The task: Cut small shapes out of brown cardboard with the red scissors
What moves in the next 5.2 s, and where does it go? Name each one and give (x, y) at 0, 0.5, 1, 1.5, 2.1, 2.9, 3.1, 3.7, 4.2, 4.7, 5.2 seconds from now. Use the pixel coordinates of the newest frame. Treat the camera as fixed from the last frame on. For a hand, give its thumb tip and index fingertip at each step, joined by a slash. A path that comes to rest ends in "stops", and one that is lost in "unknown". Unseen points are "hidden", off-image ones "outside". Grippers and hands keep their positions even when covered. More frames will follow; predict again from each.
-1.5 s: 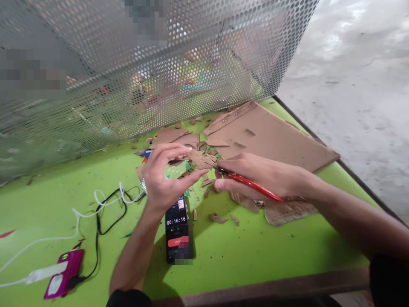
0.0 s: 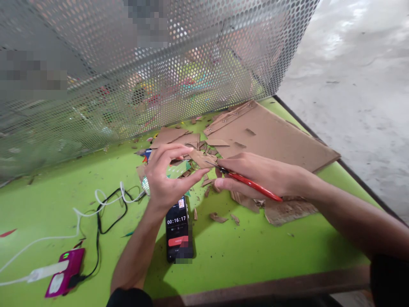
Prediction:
right hand: (214, 187)/(225, 185) (213, 187)/(231, 186) (211, 187)/(231, 185) (212, 186)/(229, 186) (212, 184)/(232, 185) (212, 182)/(233, 185) (211, 181)/(232, 186) (209, 183)/(222, 183) (209, 183)/(218, 176) stops

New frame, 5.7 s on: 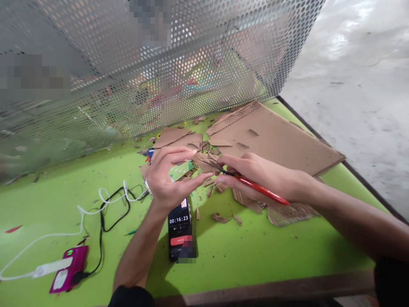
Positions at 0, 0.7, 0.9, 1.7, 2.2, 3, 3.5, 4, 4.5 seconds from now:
right hand: (216, 181)/(220, 179) (216, 184)/(224, 182) (216, 183)/(220, 178) (216, 185)/(215, 175) (215, 183)/(214, 176) (214, 186)/(218, 178) (215, 185)/(213, 172) (213, 183)/(216, 178) (214, 184)/(215, 174)

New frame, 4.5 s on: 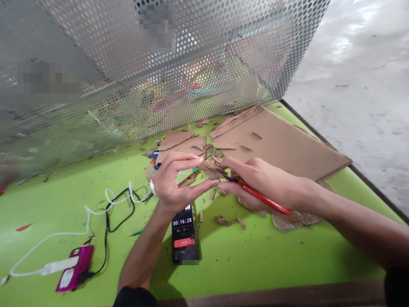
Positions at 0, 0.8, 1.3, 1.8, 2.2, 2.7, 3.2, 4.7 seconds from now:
red-handled scissors: (248, 188) (248, 189) (248, 189) (247, 190) (246, 186) (240, 187) (239, 188) (237, 191)
left hand: (219, 178)/(202, 162) (219, 178)/(203, 163) (221, 180)/(204, 162) (220, 181)/(203, 163) (216, 177)/(197, 166) (212, 171)/(209, 183) (213, 173)/(208, 184) (211, 172)/(207, 188)

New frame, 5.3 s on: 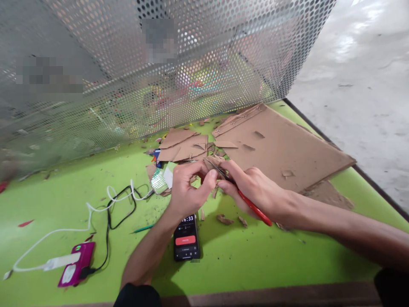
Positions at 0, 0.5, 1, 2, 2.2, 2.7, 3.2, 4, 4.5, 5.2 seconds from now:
red-handled scissors: (238, 190) (239, 190) (243, 178) (248, 172) (248, 173) (248, 175) (244, 173) (248, 170) (246, 169) (240, 178)
small brown cardboard piece: (212, 165) (212, 165) (187, 157) (218, 164) (218, 163) (219, 163) (216, 164) (210, 159) (213, 162) (187, 154)
left hand: (215, 170)/(209, 187) (214, 170)/(209, 187) (194, 158)/(196, 176) (220, 176)/(215, 183) (220, 175)/(213, 184) (223, 178)/(218, 188) (218, 174)/(214, 187) (215, 166)/(212, 179) (223, 171)/(219, 186) (192, 153)/(192, 170)
right hand: (216, 180)/(218, 179) (215, 183)/(217, 177) (219, 175)/(225, 181) (226, 169)/(225, 172) (224, 170)/(225, 172) (225, 169)/(233, 178) (223, 170)/(234, 176) (221, 169)/(222, 167) (224, 167)/(223, 165) (214, 176)/(225, 174)

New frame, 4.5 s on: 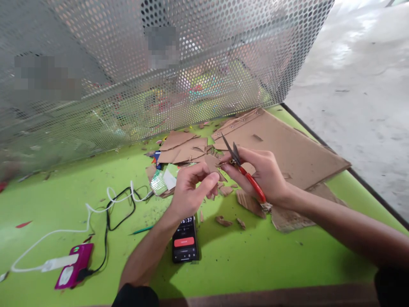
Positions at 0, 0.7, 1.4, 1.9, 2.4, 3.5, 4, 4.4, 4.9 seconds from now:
red-handled scissors: (243, 171) (238, 179) (237, 182) (236, 183) (239, 183) (238, 185) (236, 185) (235, 185) (235, 190)
small brown cardboard piece: (212, 164) (187, 155) (207, 160) (210, 161) (212, 165) (215, 165) (216, 163) (216, 162) (213, 164)
left hand: (221, 172)/(218, 187) (192, 155)/(191, 171) (211, 167)/(208, 178) (214, 169)/(210, 180) (216, 171)/(211, 180) (222, 174)/(216, 181) (220, 170)/(213, 182) (219, 170)/(212, 182) (214, 171)/(207, 184)
right hand: (222, 168)/(221, 166) (213, 177)/(223, 176) (212, 179)/(220, 172) (212, 183)/(214, 158) (216, 184)/(213, 163) (213, 183)/(214, 161) (213, 180)/(214, 167) (213, 178)/(211, 162) (211, 184)/(209, 164)

